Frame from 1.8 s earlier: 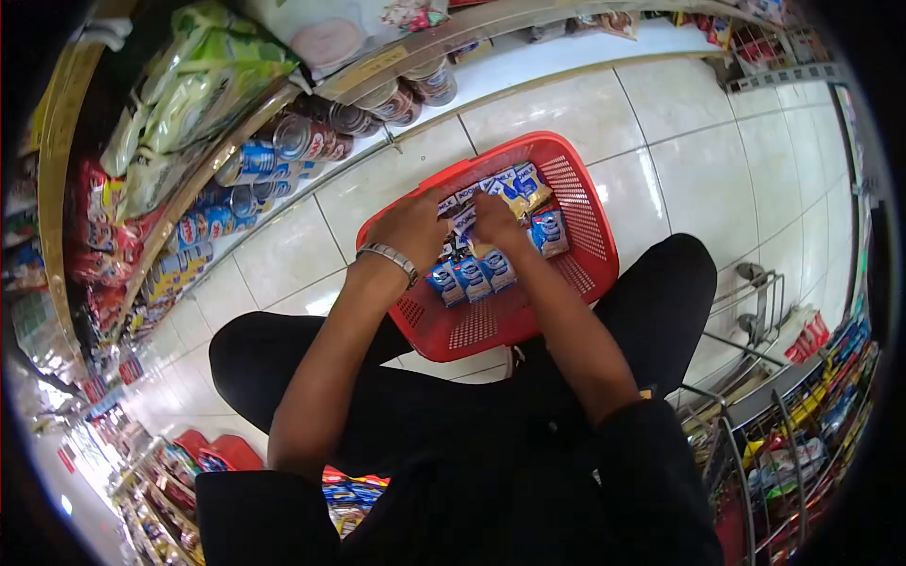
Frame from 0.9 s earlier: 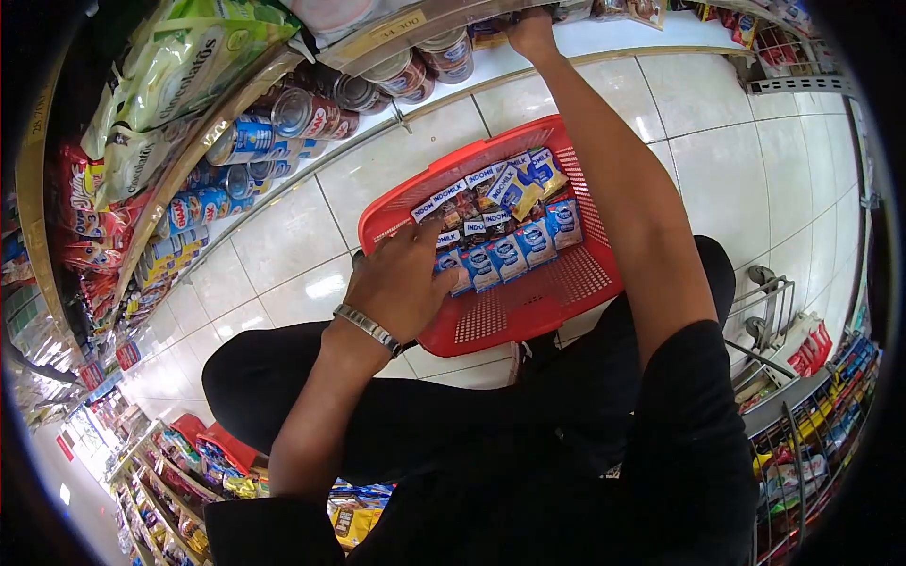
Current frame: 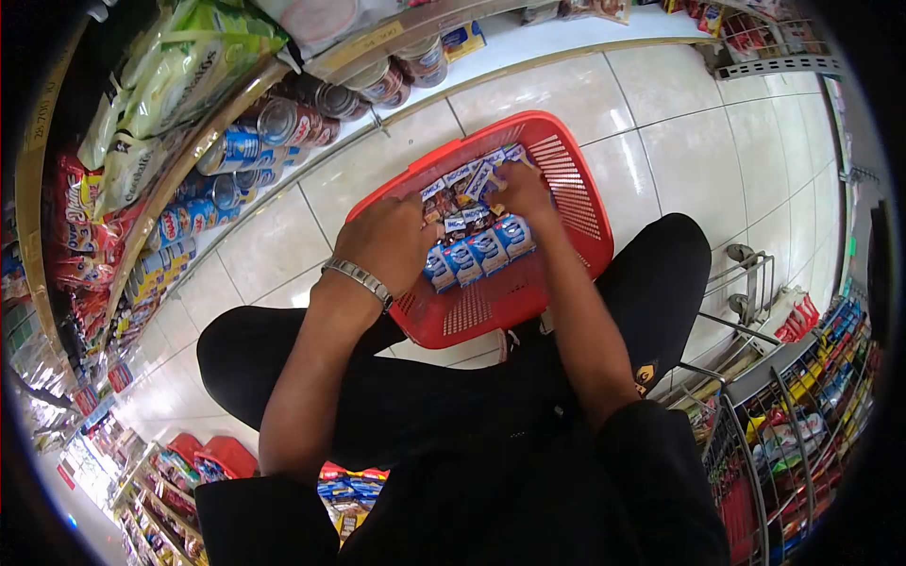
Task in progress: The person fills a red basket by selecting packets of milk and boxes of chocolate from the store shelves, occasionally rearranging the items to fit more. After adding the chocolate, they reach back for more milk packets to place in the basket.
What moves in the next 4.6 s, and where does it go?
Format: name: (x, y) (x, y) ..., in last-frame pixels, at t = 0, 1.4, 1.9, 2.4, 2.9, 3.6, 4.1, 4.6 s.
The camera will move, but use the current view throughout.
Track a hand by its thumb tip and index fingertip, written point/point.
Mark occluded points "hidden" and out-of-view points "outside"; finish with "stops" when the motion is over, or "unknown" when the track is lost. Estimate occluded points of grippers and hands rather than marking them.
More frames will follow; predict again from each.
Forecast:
yellow and blue Indomilk packet: (488, 185) (465, 43) stops
yellow and blue Indomilk packet: hidden (479, 179) (479, 179) (502, 167) (528, 52) (468, 54) (475, 55) (475, 55)
left hand: (436, 226)/(415, 213) (430, 242)/(408, 232) (440, 239)/(421, 228) (448, 235)/(427, 226) (449, 246)/(430, 234) (434, 255)/(422, 243) (448, 250)/(432, 237) (464, 256)/(451, 238)
right hand: (492, 195)/(495, 174) (470, 45)/(488, 25) (523, 130)/(505, 126) (480, 179)/(508, 156) (529, 55)/(529, 44) (474, 50)/(489, 33) (541, 117)/(539, 118) (516, 170)/(529, 178)

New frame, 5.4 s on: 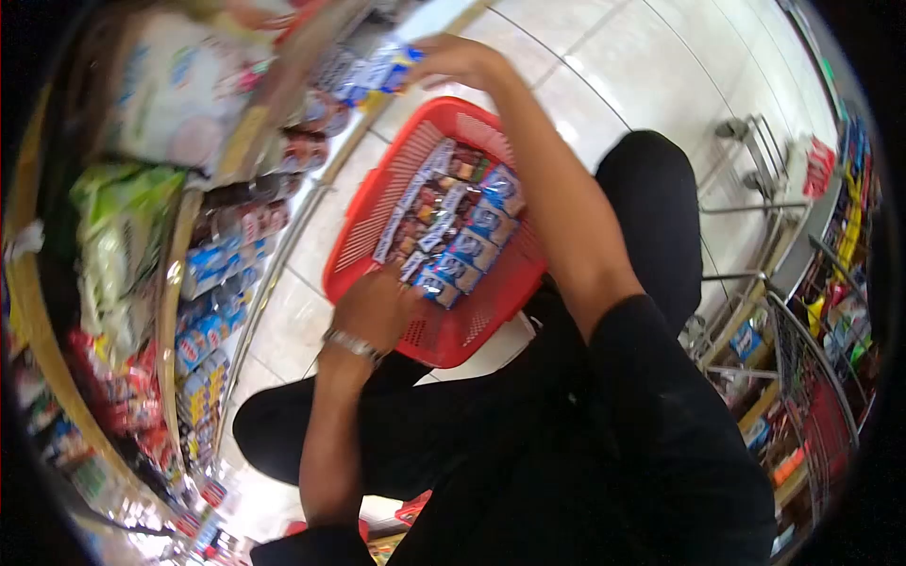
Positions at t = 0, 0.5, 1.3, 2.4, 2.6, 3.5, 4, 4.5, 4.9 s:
yellow and blue Indomilk packet: (386, 71) (359, 79) (363, 85) stops
light blue Frisian Flag milk packet: (503, 190) (503, 190) (503, 190) (489, 206) (429, 187) (340, 34) hidden hidden hidden
left hand: (420, 289)/(401, 276) (422, 295)/(400, 283) (433, 289)/(412, 283) (445, 260)/(423, 245) (436, 202)/(418, 189) (423, 228)/(399, 174) (420, 235)/(409, 189) stops
right hand: (402, 79)/(403, 53) (377, 72)/(371, 64) (384, 65)/(393, 42) (483, 185)/(480, 177) (437, 179)/(422, 155) (352, 15)/(347, 17) (360, 27)/(377, 16) (340, 31)/(354, 9) (322, 36)/(322, 19)

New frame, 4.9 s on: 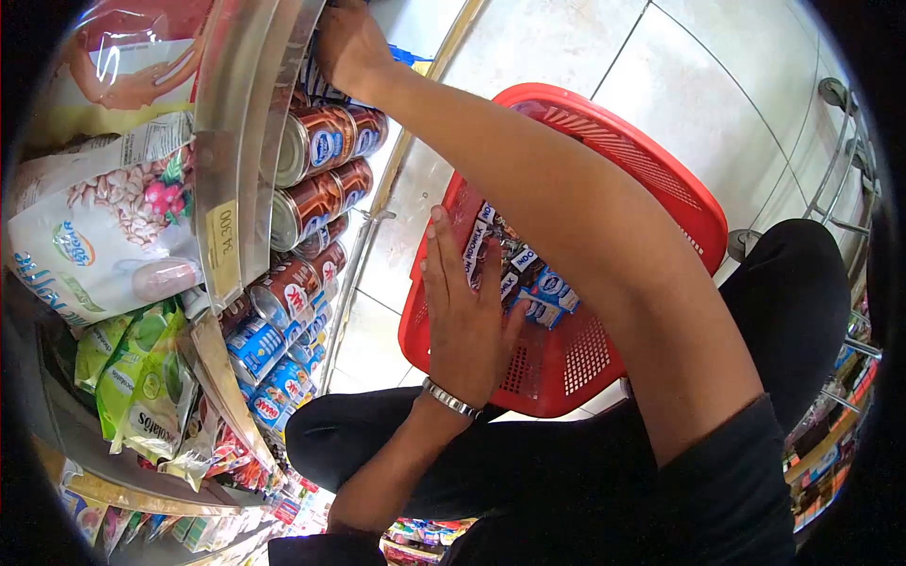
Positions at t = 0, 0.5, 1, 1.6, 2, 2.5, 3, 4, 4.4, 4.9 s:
light blue Frisian Flag milk packet: (594, 233) (594, 233) (594, 233) (588, 236) (505, 189) (415, 144) hidden hidden hidden hidden
left hand: (518, 300)/(492, 240) (515, 307)/(498, 237) (486, 246)/(452, 218) (493, 248)/(457, 211) (512, 239)/(493, 204) (408, 159)/(407, 141) (511, 268)/(449, 173) (548, 247)/(482, 154) (539, 254)/(482, 167) (499, 208)/(455, 148)
right hand: (303, 31)/(296, 9) (325, 47)/(323, 38) (600, 261)/(597, 253) (577, 213)/(588, 189) (511, 203)/(495, 162) (453, 167)/(426, 102) (351, 24)/(348, 2) (318, 39)/(325, 26) (332, 71)/(335, 60) (521, 213)/(518, 182)

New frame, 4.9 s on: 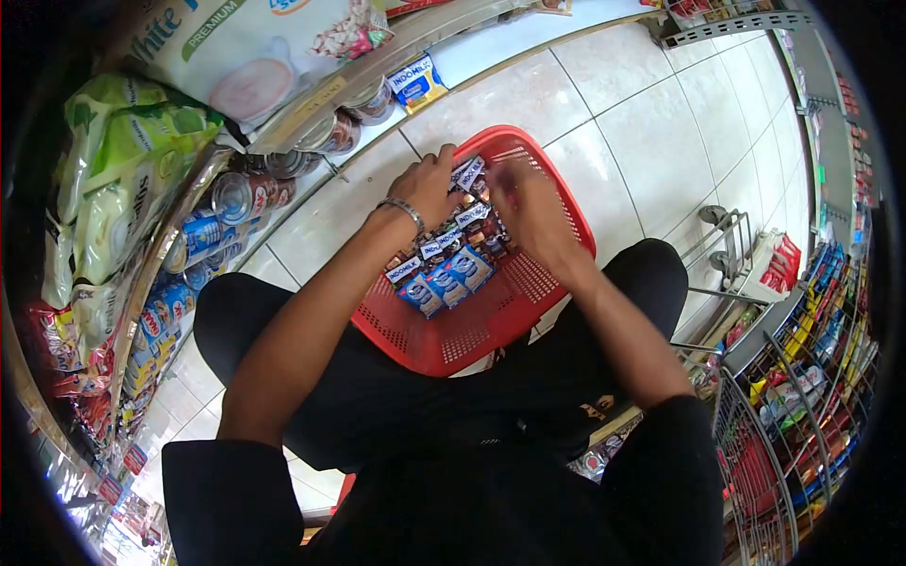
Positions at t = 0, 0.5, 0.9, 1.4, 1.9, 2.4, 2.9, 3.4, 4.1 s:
light blue Frisian Flag milk packet: (470, 267) (469, 267) (510, 143) (442, 70) (447, 56) (442, 51) (433, 36) (433, 29) hidden
left hand: (457, 196)/(447, 148) (462, 183)/(455, 142) (468, 153)/(448, 158) (456, 167)/(445, 158) (451, 169)/(445, 157) (450, 170)/(446, 158) (448, 177)/(455, 166) (452, 174)/(453, 157) (455, 170)/(445, 156)
right hand: (487, 194)/(489, 179) (477, 263)/(487, 248) (524, 152)/(519, 134) (438, 26)/(446, 19) (434, 48)/(452, 33) (447, 35)/(458, 34) (423, 35)/(440, 35) (437, 34)/(445, 31) (510, 235)/(507, 234)

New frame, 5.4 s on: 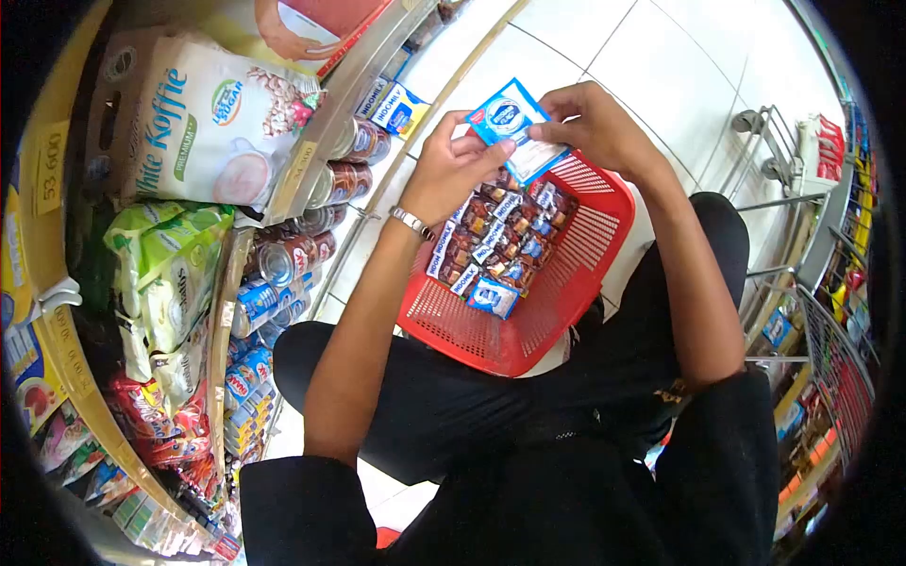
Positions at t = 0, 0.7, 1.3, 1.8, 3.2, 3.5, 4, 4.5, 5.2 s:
light blue Frisian Flag milk packet: (517, 130) (402, 54) (409, 63) (404, 48) (474, 49) (474, 49) (474, 49) hidden hidden
light blue Frisian Flag milk packet: (493, 297) (493, 297) (493, 297) (493, 297) (493, 297) (502, 302) (433, 50) (414, 68) (407, 59)
left hand: (509, 147)/(487, 122) (402, 66)/(381, 57) (400, 60)/(391, 35) (410, 69)/(412, 57) (490, 283)/(495, 274) (491, 284)/(496, 276) (435, 58)/(456, 40) (408, 64)/(402, 35) (416, 68)/(410, 53)
right hand: (530, 132)/(538, 123) (569, 163)/(550, 147) (547, 160)/(537, 150) (549, 166)/(543, 153) (562, 154)/(558, 140) (575, 155)/(570, 139) (582, 147)/(585, 138) (578, 158)/(571, 153) (571, 149)/(564, 147)

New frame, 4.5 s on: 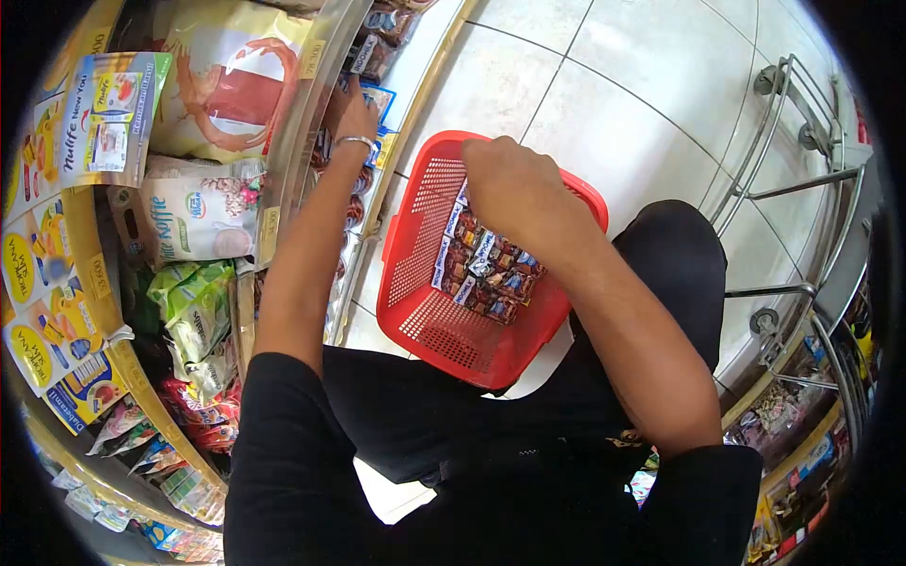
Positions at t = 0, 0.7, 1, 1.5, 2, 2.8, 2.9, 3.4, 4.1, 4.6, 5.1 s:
brown chocolate Indomilk packet: hidden hidden hidden (475, 185) (483, 197) (386, 50) (386, 50) (374, 37) (396, 50) (395, 51) (402, 55)
left hand: (366, 101)/(352, 77) (380, 100)/(369, 88) (384, 103)/(374, 92) (486, 208)/(466, 193) (488, 206)/(481, 197) (396, 65)/(387, 52) (397, 72)/(393, 59) (387, 58)/(377, 44) (400, 62)/(396, 55) (391, 98)/(389, 97) (410, 86)/(412, 68)
right hand: (477, 184)/(479, 176) (472, 175)/(474, 170) (473, 178)/(477, 164) (484, 136)/(490, 119) (488, 155)/(500, 139) (505, 166)/(506, 153) (504, 169)/(504, 154) (498, 174)/(500, 157) (508, 149)/(516, 139) (497, 137)/(499, 128) (502, 156)/(499, 150)

